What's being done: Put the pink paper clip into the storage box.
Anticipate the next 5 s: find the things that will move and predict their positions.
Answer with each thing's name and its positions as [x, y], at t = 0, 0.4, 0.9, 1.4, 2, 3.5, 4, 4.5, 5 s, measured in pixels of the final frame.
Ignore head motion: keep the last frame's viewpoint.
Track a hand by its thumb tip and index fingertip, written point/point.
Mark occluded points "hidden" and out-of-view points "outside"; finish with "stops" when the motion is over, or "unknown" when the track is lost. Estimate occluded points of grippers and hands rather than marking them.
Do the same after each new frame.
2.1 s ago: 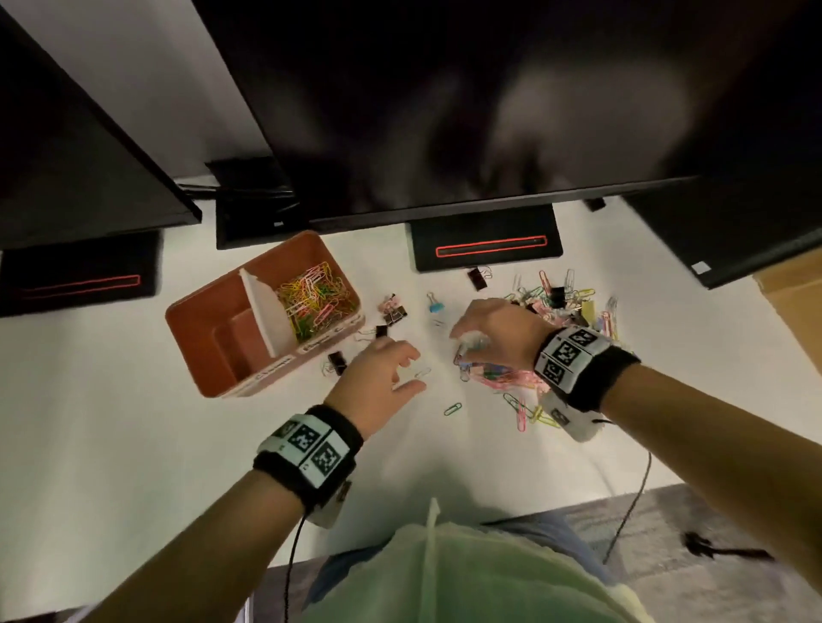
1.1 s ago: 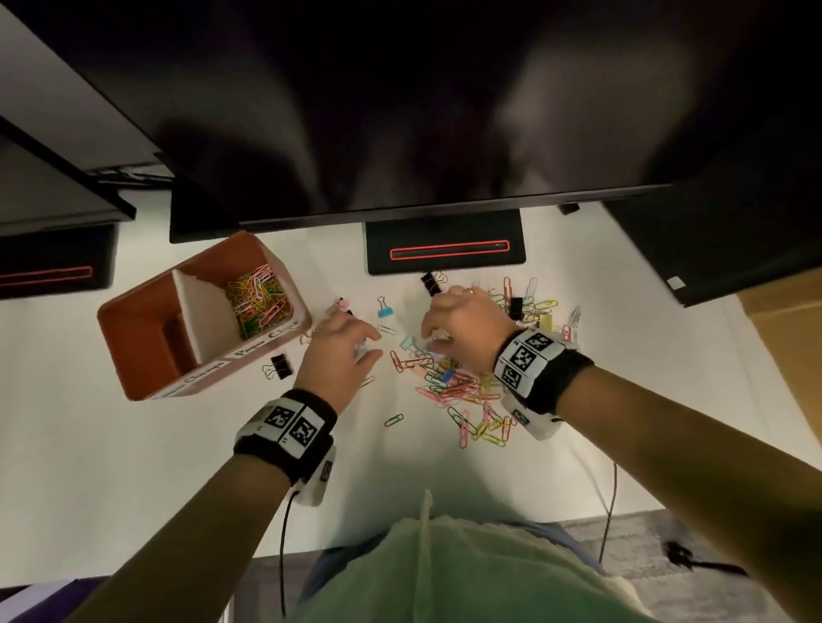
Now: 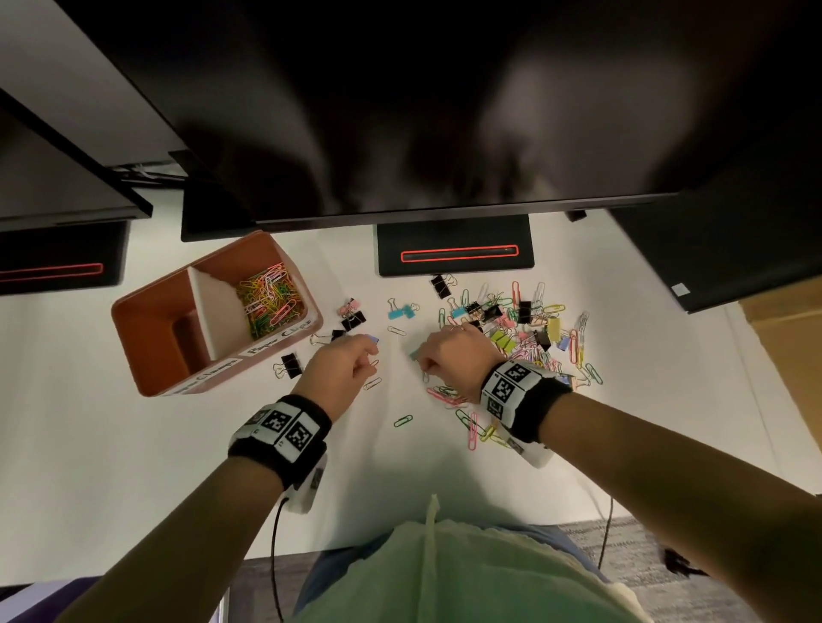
pink paper clip: hidden hidden hidden hidden hidden hidden [439, 394] [289, 314] hidden
left hand: [372, 366]/[375, 353] [371, 385]/[369, 386] [390, 335]/[398, 316] [393, 328]/[393, 331] [403, 377]/[408, 364] [428, 386]/[426, 380] [396, 382]/[395, 382] [237, 310]/[233, 309] [313, 373]/[319, 348]
right hand: [432, 359]/[423, 364] [434, 348]/[431, 347] [449, 310]/[442, 310] [442, 328]/[445, 326] [451, 335]/[444, 321] [460, 400]/[463, 393] [446, 390]/[451, 388] [309, 326]/[310, 322] [359, 345]/[356, 324]

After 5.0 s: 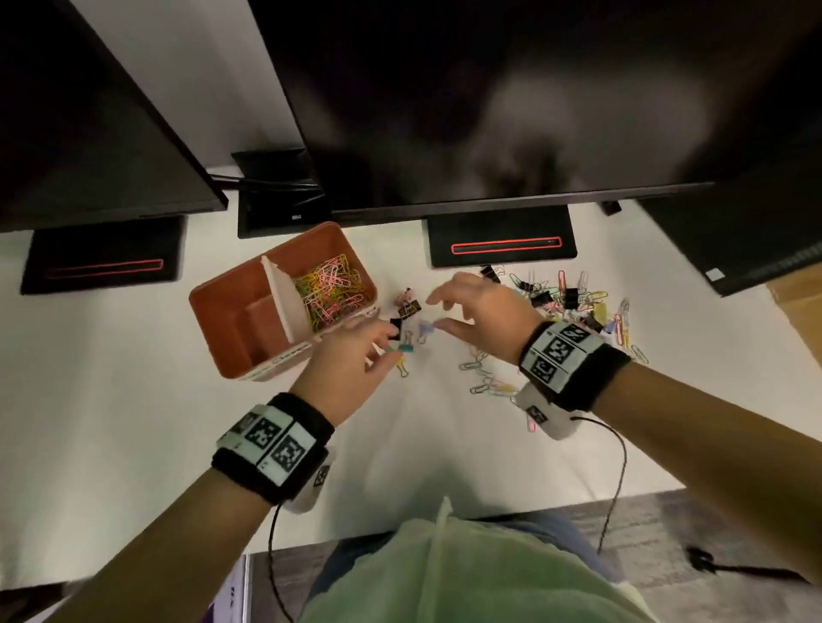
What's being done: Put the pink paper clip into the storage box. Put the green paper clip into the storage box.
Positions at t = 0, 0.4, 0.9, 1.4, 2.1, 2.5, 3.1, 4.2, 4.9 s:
pink paper clip: hidden hidden hidden hidden [522, 357] [378, 288] hidden hidden hidden
green paper clip: hidden hidden hidden hidden [478, 364] [330, 283] hidden hidden hidden
pink paper clip: hidden hidden hidden hidden hidden hidden hidden [439, 308] [434, 334]
left hand: [397, 348]/[399, 327] [482, 389]/[476, 354] [514, 400]/[497, 348] [492, 374]/[494, 366] [483, 365]/[483, 362] [350, 286]/[349, 278] [395, 340]/[397, 319] [420, 336]/[413, 331] [413, 335]/[414, 320]
right hand: [436, 323]/[429, 305] [564, 425]/[544, 401] [536, 394]/[519, 345] [524, 372]/[517, 362] [535, 354]/[525, 354] [399, 285]/[390, 284] [432, 284]/[418, 270] [450, 299]/[450, 303] [444, 321]/[447, 324]

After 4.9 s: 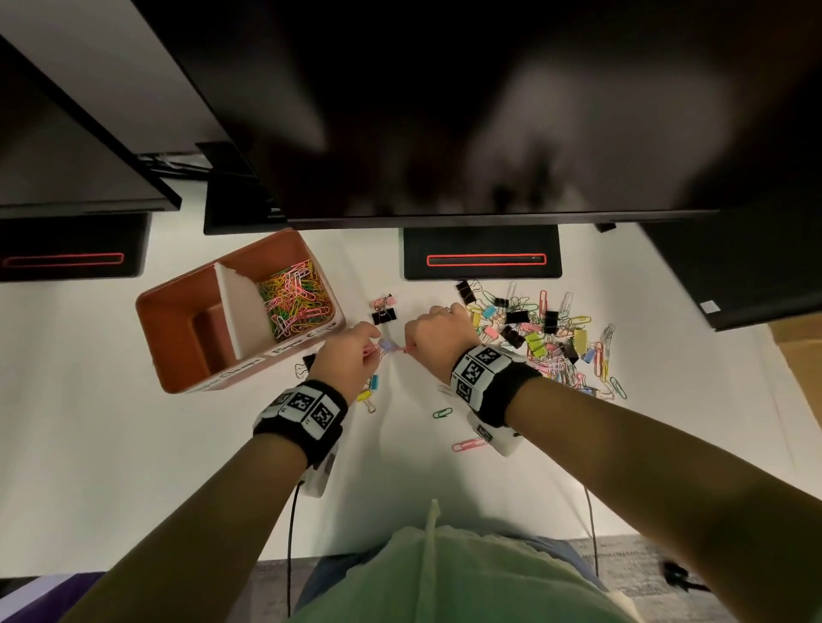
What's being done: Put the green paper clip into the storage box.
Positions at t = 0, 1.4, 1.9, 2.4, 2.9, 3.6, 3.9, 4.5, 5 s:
large green paper clip: [488, 436] [488, 436] [488, 436] [488, 436] [488, 436] [483, 418] [490, 417] [487, 368] [534, 364]
pink paper clip: [399, 351] [438, 387] hidden hidden hidden hidden hidden hidden hidden
left hand: [376, 353]/[379, 336] [396, 355]/[393, 353] [274, 300]/[268, 295] [256, 301]/[277, 274] [454, 419]/[452, 400] [431, 416]/[431, 412] [446, 423]/[446, 416] [472, 389]/[464, 369] [470, 383]/[467, 384]
right hand: [410, 338]/[414, 341] [446, 384]/[450, 381] [414, 378]/[420, 381] [295, 311]/[300, 287] [487, 449]/[496, 407] [499, 412]/[492, 412] [509, 416]/[496, 413] [498, 368]/[492, 360] [542, 373]/[534, 365]

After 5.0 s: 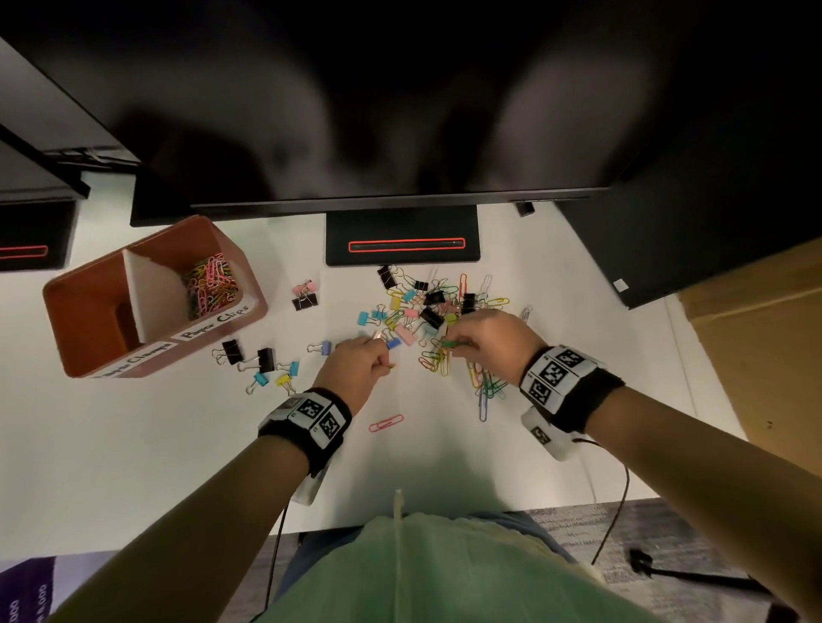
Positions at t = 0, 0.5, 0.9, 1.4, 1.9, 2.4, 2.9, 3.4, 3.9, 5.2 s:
large green paper clip: [447, 344] [434, 361] [424, 363] [336, 308] hidden hidden hidden hidden hidden hidden
large pink paper clip: [385, 423] [393, 415] [393, 412] [297, 350] hidden hidden hidden hidden hidden hidden
left hand: [387, 365]/[384, 366] [392, 420]/[391, 410] [389, 404]/[386, 404] [292, 356]/[288, 353] [133, 285]/[141, 271] [348, 339]/[354, 314] [404, 350]/[415, 321] [409, 312]/[416, 296] [362, 319]/[364, 306] [404, 300]/[399, 300]
right hand: [450, 351]/[446, 344] [439, 365]/[430, 356] [443, 380]/[442, 375] [332, 322]/[328, 307] [166, 250]/[171, 250] [435, 312]/[432, 301] [444, 343]/[432, 320] [440, 292]/[417, 276] [446, 302]/[436, 301] [489, 321]/[479, 323]

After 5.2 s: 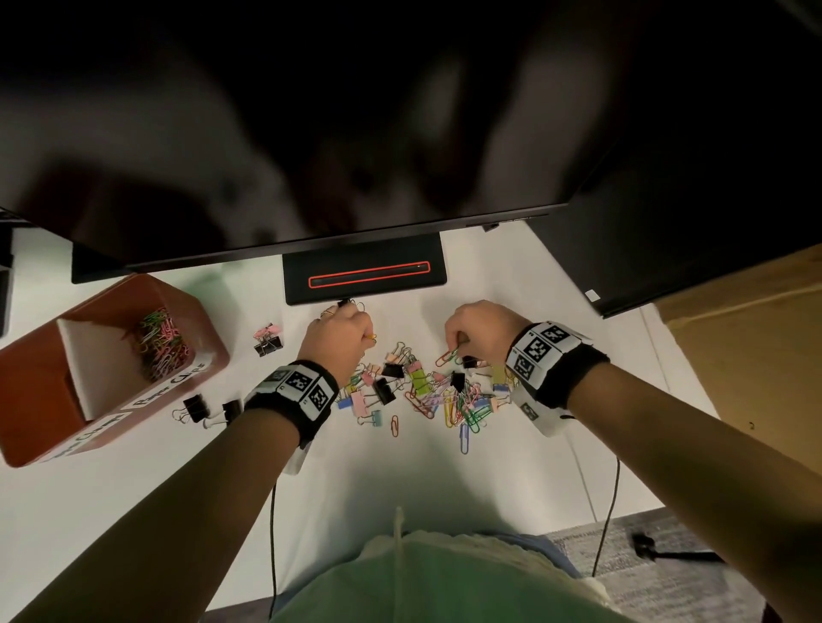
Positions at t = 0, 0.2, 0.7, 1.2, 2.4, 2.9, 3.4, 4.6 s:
green paper clip: hidden hidden [437, 363] [446, 330] [457, 394] [450, 386] [263, 336] hidden
yellow-green paper clip: hidden hidden [351, 380] [340, 367] [392, 414] [392, 419] [170, 366] hidden
left hand: [372, 334]/[367, 334] [363, 332]/[361, 330] [352, 381]/[348, 375] [336, 372]/[331, 368] [384, 417]/[383, 413] [380, 420]/[379, 423] [181, 370]/[179, 372] [346, 366]/[335, 337]
right hand: [461, 348]/[452, 351] [475, 342]/[469, 345] [445, 359]/[437, 353] [452, 330]/[451, 327] [468, 405]/[448, 389] [456, 390]/[452, 381] [267, 344]/[270, 332] [384, 386]/[381, 367]

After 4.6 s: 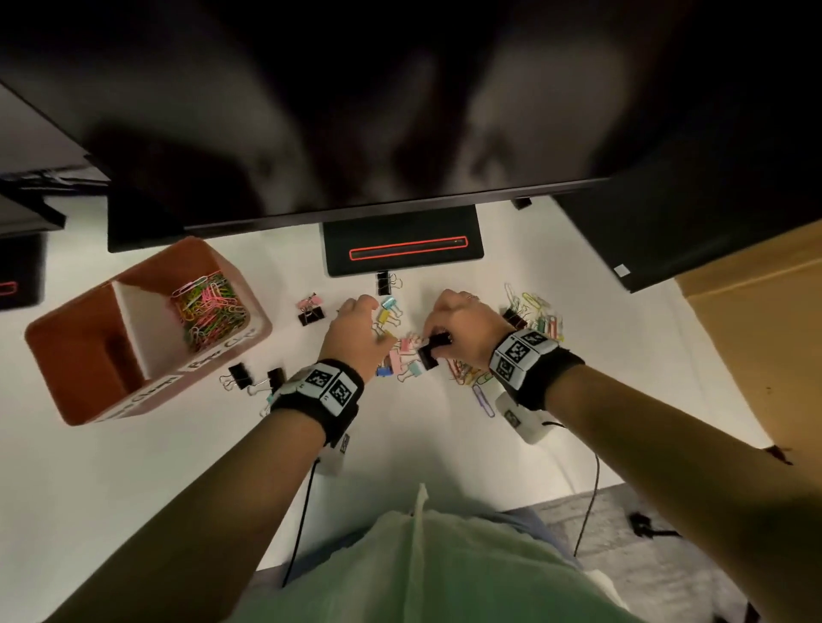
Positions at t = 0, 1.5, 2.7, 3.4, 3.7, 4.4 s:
left hand: [391, 334]/[378, 307] [338, 354]/[344, 345] [358, 378]/[365, 338] [425, 368]/[437, 355] [463, 377]/[464, 365] [465, 389]/[462, 357]
right hand: [429, 353]/[424, 335] [435, 335]/[423, 324] [464, 339]/[454, 317] [500, 335]/[493, 329] [501, 378]/[478, 352] [496, 366]/[490, 358]

